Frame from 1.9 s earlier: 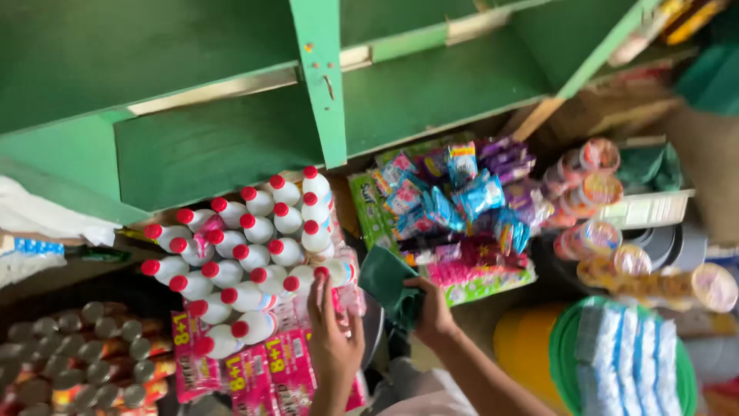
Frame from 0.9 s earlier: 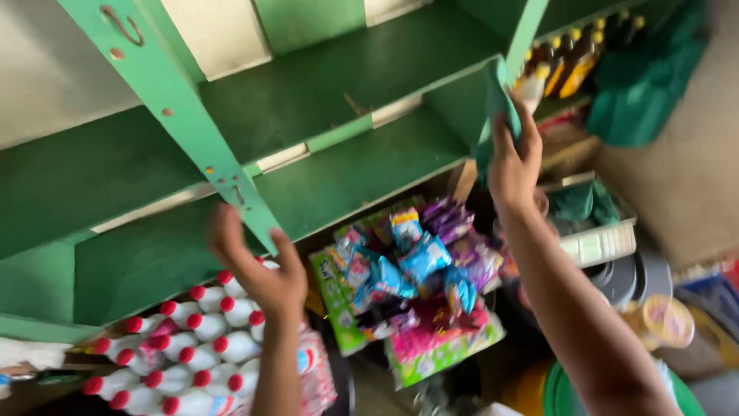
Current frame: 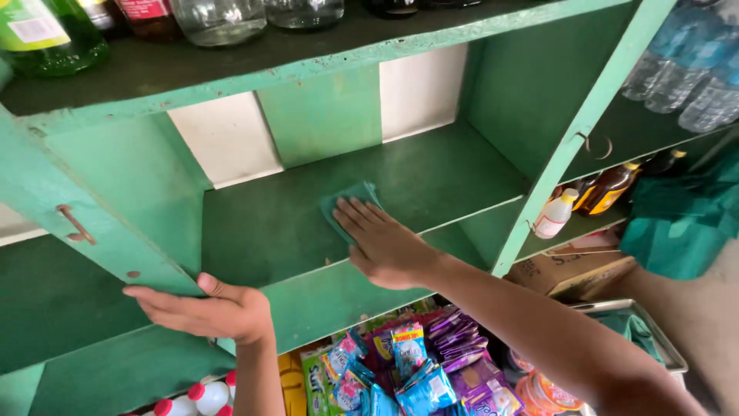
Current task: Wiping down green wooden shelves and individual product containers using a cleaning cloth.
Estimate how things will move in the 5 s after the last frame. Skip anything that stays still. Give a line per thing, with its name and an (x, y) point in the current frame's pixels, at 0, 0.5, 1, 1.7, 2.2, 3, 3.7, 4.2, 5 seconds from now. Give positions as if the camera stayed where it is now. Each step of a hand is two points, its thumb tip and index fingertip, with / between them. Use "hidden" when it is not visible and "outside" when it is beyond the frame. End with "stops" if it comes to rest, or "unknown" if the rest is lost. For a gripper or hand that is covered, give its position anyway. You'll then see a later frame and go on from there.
green cleaning cloth: (349, 206) (342, 196) (447, 137) (445, 141) (304, 225) (333, 169) (197, 219) (257, 269) (453, 334)
left hand: (200, 278)/(127, 289) (194, 291)/(125, 305) (186, 292)/(115, 306) (188, 297)/(124, 308) (188, 299)/(122, 312) (192, 291)/(118, 315) (184, 292)/(108, 310) (187, 292)/(109, 313) (190, 291)/(105, 304)
right hand: (353, 251)/(341, 211) (331, 260)/(337, 244) (429, 157)/(440, 136) (425, 161)/(429, 144) (316, 267)/(309, 251) (300, 200)/(320, 166) (203, 256)/(184, 222) (280, 311)/(245, 287) (478, 326)/(462, 312)

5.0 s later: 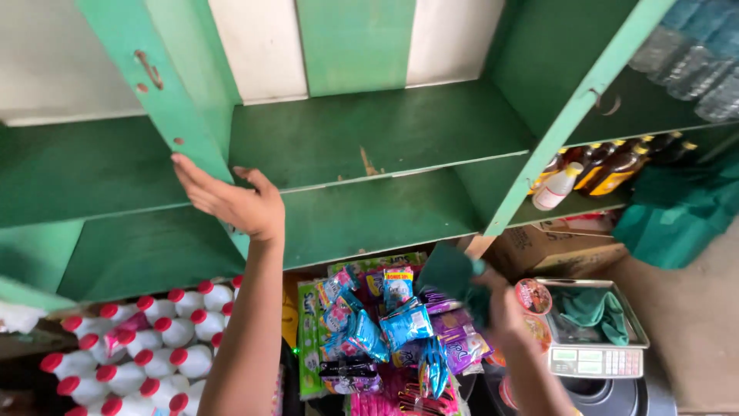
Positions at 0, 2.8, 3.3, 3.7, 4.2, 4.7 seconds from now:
green cleaning cloth: (453, 277) (454, 113) (487, 122) (509, 148) (429, 312) (408, 334)
left hand: (239, 171)/(174, 157) (484, 113)/(480, 112) (510, 134)/(502, 130) (531, 164)/(527, 161) (418, 280)/(432, 277) (388, 324)/(404, 314)

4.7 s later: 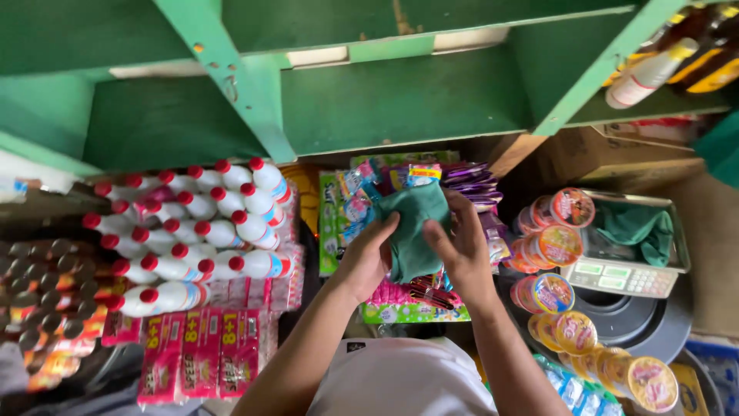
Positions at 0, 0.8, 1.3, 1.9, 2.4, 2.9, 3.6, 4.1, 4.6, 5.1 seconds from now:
green cleaning cloth: (413, 229) (436, 243) (472, 249) (586, 347) outside outside outside outside (566, 263) (393, 222)
instant noodle cup with dark red lid: (570, 209) (570, 209) (570, 209) (570, 209) (585, 200) (579, 199) (572, 196) (589, 180) (471, 251) (385, 244)
left hand: (394, 217)/(413, 209) (411, 230)/(435, 221) (459, 265)/(469, 232) (583, 329)/(593, 295) (565, 199)/(572, 189) (564, 201)/(571, 181) (573, 213)/(565, 184) (585, 185)/(574, 160) (444, 227)/(462, 218) (350, 222)/(397, 199)
right hand: (427, 225)/(437, 192) (485, 221)/(444, 219) (527, 261)/(484, 245) (649, 377)/(584, 326) outside outside outside outside (568, 297)/(582, 273) (401, 248)/(406, 203)

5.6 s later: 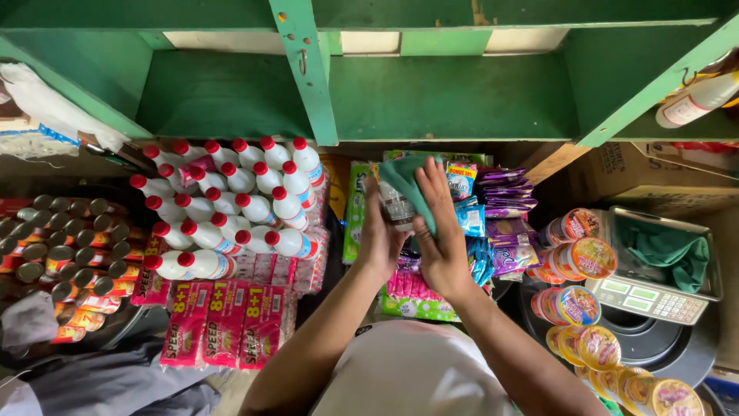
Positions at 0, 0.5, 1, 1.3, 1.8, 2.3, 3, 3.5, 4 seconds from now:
green cleaning cloth: (409, 185) (458, 193) (447, 173) (444, 199) (453, 210) (419, 185) (457, 190) (425, 192) (413, 205)
instant noodle cup with dark red lid: (395, 202) (423, 201) (420, 191) (418, 193) (428, 190) (393, 182) (431, 208) (407, 216) (428, 207)
left hand: (366, 182)/(404, 178) (411, 188)/(401, 169) (408, 185)/(413, 168) (392, 168)/(406, 149) (428, 195)/(421, 159) (392, 184)/(425, 179) (426, 209)/(433, 191) (428, 235)/(416, 187) (418, 232)/(418, 193)
right hand: (417, 215)/(424, 170) (445, 217)/(435, 198) (457, 195)/(440, 185) (441, 210)/(430, 192) (459, 214)/(443, 205) (420, 232)/(435, 182) (465, 218)/(455, 207) (429, 223)/(429, 186) (419, 239)/(418, 192)

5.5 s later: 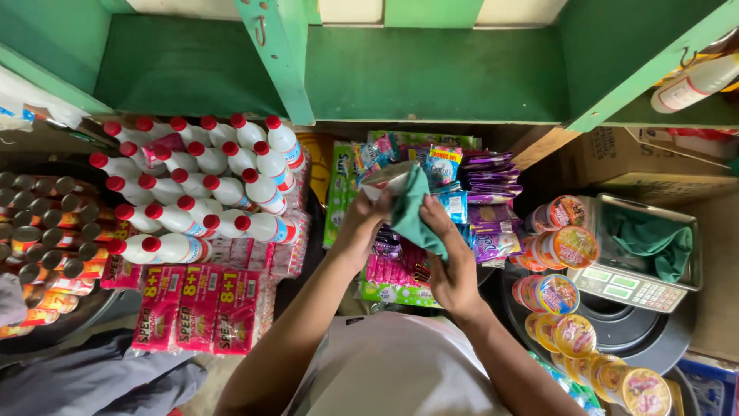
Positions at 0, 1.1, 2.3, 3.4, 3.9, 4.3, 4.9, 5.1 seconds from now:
green cleaning cloth: (413, 210) (467, 124) (478, 203) (569, 305) (561, 299) (559, 285) (476, 199) (419, 211)
instant noodle cup with dark red lid: (387, 188) (436, 68) outside stops
instant noodle cup with dark red lid: (565, 213) (565, 213) (565, 213) (565, 215) (580, 195) (571, 178) (440, 204) (395, 194)
left hand: (387, 198)/(395, 183) (400, 88)/(399, 40) outside (551, 225)/(581, 199) (570, 214)/(596, 175) (570, 199)/(556, 140) (422, 191)/(431, 172) (390, 190)/(413, 179)
right hand: (433, 240)/(424, 211) (446, 113)/(464, 77) (474, 198)/(481, 182) (595, 298)/(576, 279) (582, 291)/(562, 275) (581, 282)/(572, 261) (475, 215)/(489, 175) (413, 250)/(409, 204)

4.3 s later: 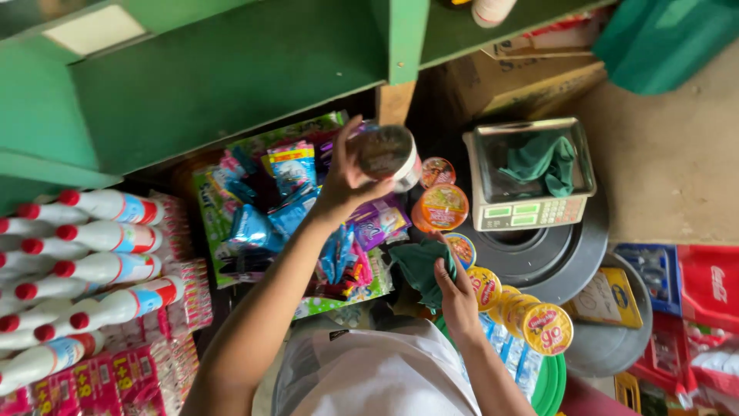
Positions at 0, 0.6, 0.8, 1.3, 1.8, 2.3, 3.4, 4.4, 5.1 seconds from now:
green cleaning cloth: (423, 266) (247, 245) (175, 288) (128, 295) (124, 289) (131, 286) (171, 301) (262, 250) (137, 348)
instant noodle cup with dark red lid: (389, 157) (235, 248) (182, 256) (141, 270) (179, 273) (170, 280) (186, 254) (185, 283) (160, 283)
left hand: (386, 187)/(359, 121) (200, 247)/(228, 209) (164, 259)/(214, 222) (136, 279)/(144, 229) (148, 269)/(190, 233) (151, 268)/(197, 232) (166, 263)/(236, 233) (223, 314)/(164, 249) (185, 290)/(139, 267)
right hand: (439, 259)/(435, 233) (257, 260)/(244, 217) (204, 321)/(143, 295) (156, 324)/(107, 292) (141, 328)/(105, 282) (143, 333)/(123, 278) (199, 330)/(175, 291) (270, 268)/(269, 233) (201, 372)/(126, 346)

